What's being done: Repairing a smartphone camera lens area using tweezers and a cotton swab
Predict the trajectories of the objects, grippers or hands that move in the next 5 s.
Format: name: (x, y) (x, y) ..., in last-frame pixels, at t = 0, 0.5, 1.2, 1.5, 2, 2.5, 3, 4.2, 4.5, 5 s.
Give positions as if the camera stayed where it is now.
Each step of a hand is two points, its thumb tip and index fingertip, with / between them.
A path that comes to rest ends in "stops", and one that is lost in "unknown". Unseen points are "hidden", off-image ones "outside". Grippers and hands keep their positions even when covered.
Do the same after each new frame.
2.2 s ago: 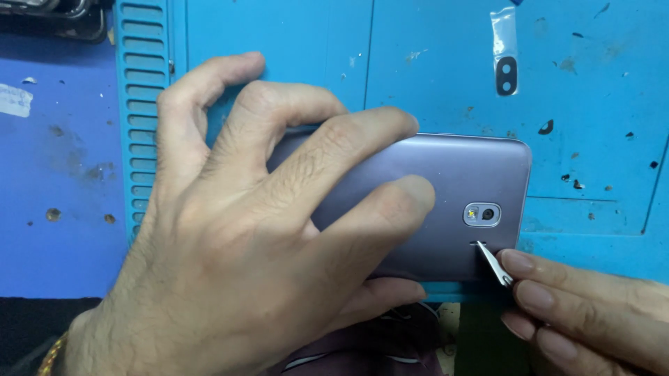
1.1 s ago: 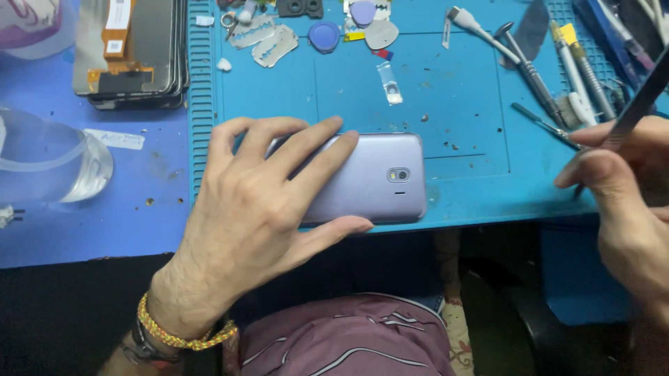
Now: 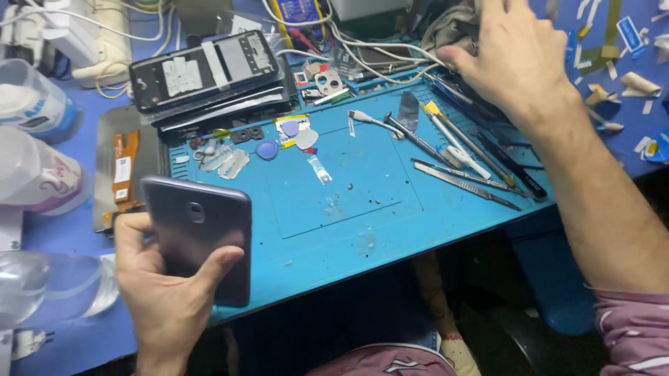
purple smartphone: (199, 238) (232, 238) (227, 228) (230, 214) (229, 216) (228, 219) (222, 221) (175, 221) (208, 219) (233, 215)
grey cloth rag: (456, 26) (510, 10) (440, 212) (442, 241) (366, 180) (457, 221) (457, 242) (266, 241) (523, 320) (463, 236)
left hand: (238, 249)/(176, 229) (250, 249)/(192, 232) (240, 254)/(181, 231) (245, 248)/(177, 226) (241, 251)/(172, 229) (244, 251)/(176, 229) (242, 251)/(174, 230) (181, 249)/(132, 241) (219, 251)/(159, 236) (248, 244)/(190, 219)
right hand: (440, 52)/outside (543, 36)/(485, 10) (449, 249)/(419, 220) (467, 262)/(423, 218) (380, 191)/(349, 167) (449, 214)/(438, 198) (462, 233)/(441, 221) (286, 245)/(249, 235) (384, 234)/(325, 236) (460, 213)/(432, 211)

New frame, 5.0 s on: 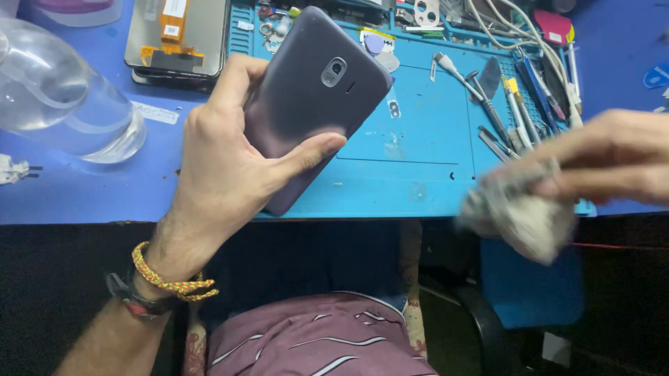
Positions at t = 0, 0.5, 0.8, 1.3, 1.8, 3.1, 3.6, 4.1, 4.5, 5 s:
grey cloth rag: (520, 212) (542, 184) (508, 169) (502, 167) (512, 168) (497, 179) hidden hidden hidden (521, 178)
right hand: (532, 189)/(492, 181) (510, 203)/(545, 199) (473, 172)/(449, 170) (472, 175)/(462, 168) (482, 164)/(471, 166) (471, 168)/(478, 168) (480, 166)/(488, 172) outside/(576, 355) (539, 330)/(550, 330) (486, 186)/(480, 168)

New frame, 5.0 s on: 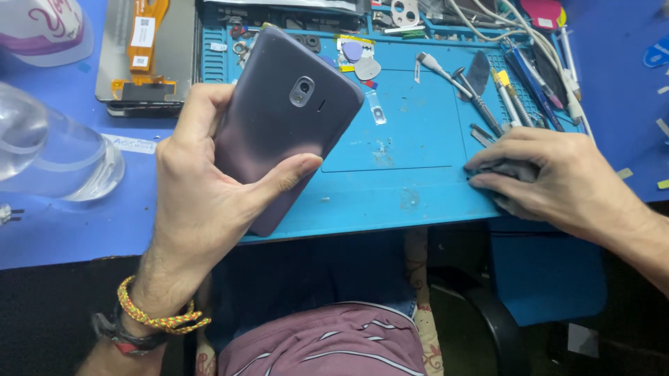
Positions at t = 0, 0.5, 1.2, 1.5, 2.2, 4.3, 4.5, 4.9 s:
purple smartphone: (285, 125) (286, 125) (287, 124) (286, 125) (285, 125) (402, 178) stops
grey cloth rag: (512, 175) (508, 166) (507, 169) (537, 335) hidden hidden (499, 136) (494, 137)
left hand: (315, 159)/(253, 105) (315, 158)/(254, 104) (317, 159)/(256, 106) (316, 157)/(255, 103) (301, 143)/(262, 102) (382, 229)/(350, 119) (381, 206)/(361, 164) (325, 183)/(319, 195)
right hand: (477, 187)/(469, 167) (475, 189)/(468, 177) (476, 188)/(468, 181) (498, 347)/(510, 354) (574, 346)/(569, 330) (487, 122)/(482, 113) (481, 112)/(469, 100) outside

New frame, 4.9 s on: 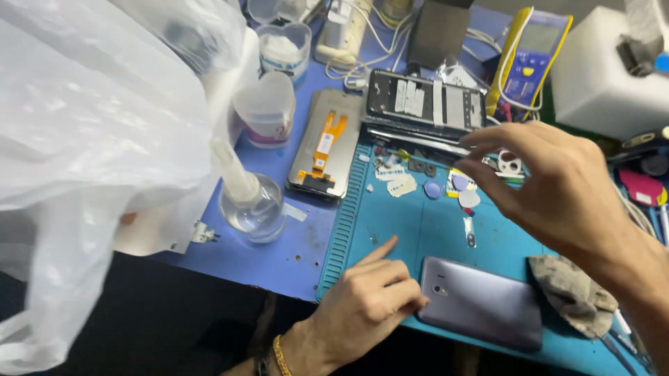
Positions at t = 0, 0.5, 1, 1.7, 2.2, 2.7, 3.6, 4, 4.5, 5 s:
grey cloth rag: (572, 296) (572, 296) (572, 296) (572, 296) (572, 296) (572, 296) (572, 296) (572, 296) (572, 296) outside
white cotton wad: (280, 49) (280, 49) (313, 49) (368, 48) (435, 57) (376, 55) (291, 52) (291, 52) (291, 52) hidden
small cotton swab piece: hidden hidden hidden hidden hidden outside (586, 127) (555, 227) hidden hidden
left hand: (422, 293)/(416, 301) (433, 308)/(421, 307) (405, 294)/(408, 305) (383, 33)/outside (467, 41)/(446, 55) outside unknown
right hand: (464, 164)/(469, 144) (308, 26)/(305, 29) (291, 28)/(286, 17) (392, 35)/(425, 18) (483, 38)/(505, 37) outside (596, 124)/(663, 112) (557, 224)/(590, 206) (598, 304)/(628, 255) outside

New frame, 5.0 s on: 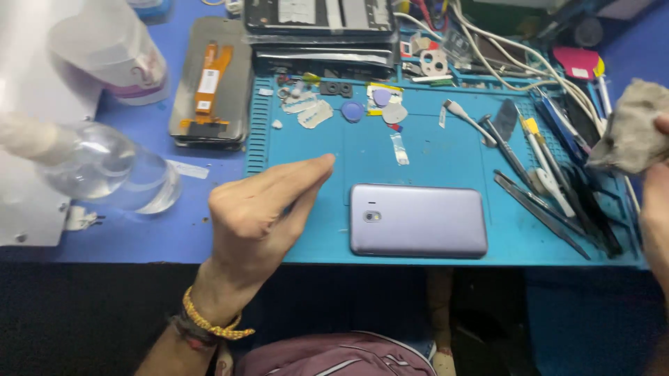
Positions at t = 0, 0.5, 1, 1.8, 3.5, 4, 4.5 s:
grey cloth rag: (634, 131) (530, 170) (530, 170) (530, 170) (530, 170) (530, 170) hidden
clear spray bottle: (104, 165) (104, 165) (136, 194) (219, 339) hidden (125, 191) (125, 191)
black curved tweezers: (596, 214) hidden hidden hidden (577, 200) hidden hidden
left hand: (321, 177)/(331, 167) (285, 252)/(311, 234) (120, 314)/(108, 298) (69, 316)/(107, 249) (268, 312)/(283, 263) (278, 219)/(280, 221) (316, 247)/(329, 247)
right hand: (620, 160)/(640, 119) (209, 165)/(180, 72) outside/(0, 132) (102, 356)/(150, 345) (579, 191)/(580, 176) unknown

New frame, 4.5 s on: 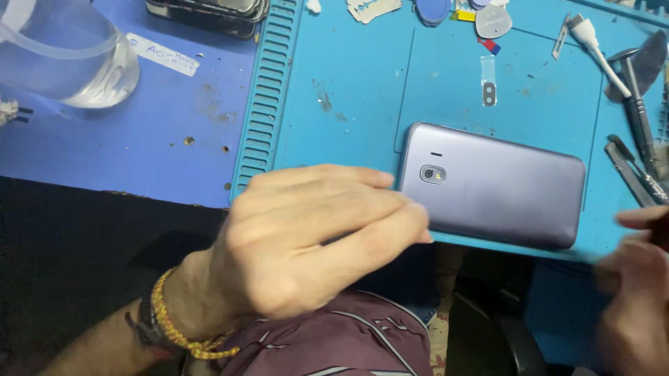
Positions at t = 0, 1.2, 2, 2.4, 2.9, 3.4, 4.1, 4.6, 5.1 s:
small cotton swab piece: hidden (428, 196) (486, 198) (457, 183) (462, 193) (454, 189) (456, 189) (448, 187) (453, 179)
black curved tweezers: hidden (467, 215) (534, 204) (511, 188) (513, 191) (514, 188) (520, 184) stops
left hand: (402, 224)/(413, 223) (427, 235)/(436, 206) (445, 262)/(451, 110) (448, 259)/(451, 84) (425, 234)/(425, 134) (423, 237)/(441, 128) (432, 236)/(435, 135) (431, 239)/(434, 133) (434, 238)/(428, 136)
right hand: (641, 233)/(620, 222) (493, 247)/(480, 213) (576, 218)/(547, 220) (544, 246)/(502, 186) (555, 200)/(503, 181) (541, 204)/(506, 174) (534, 194)/(498, 176) (565, 202)/(497, 180) (570, 202)/(501, 171)

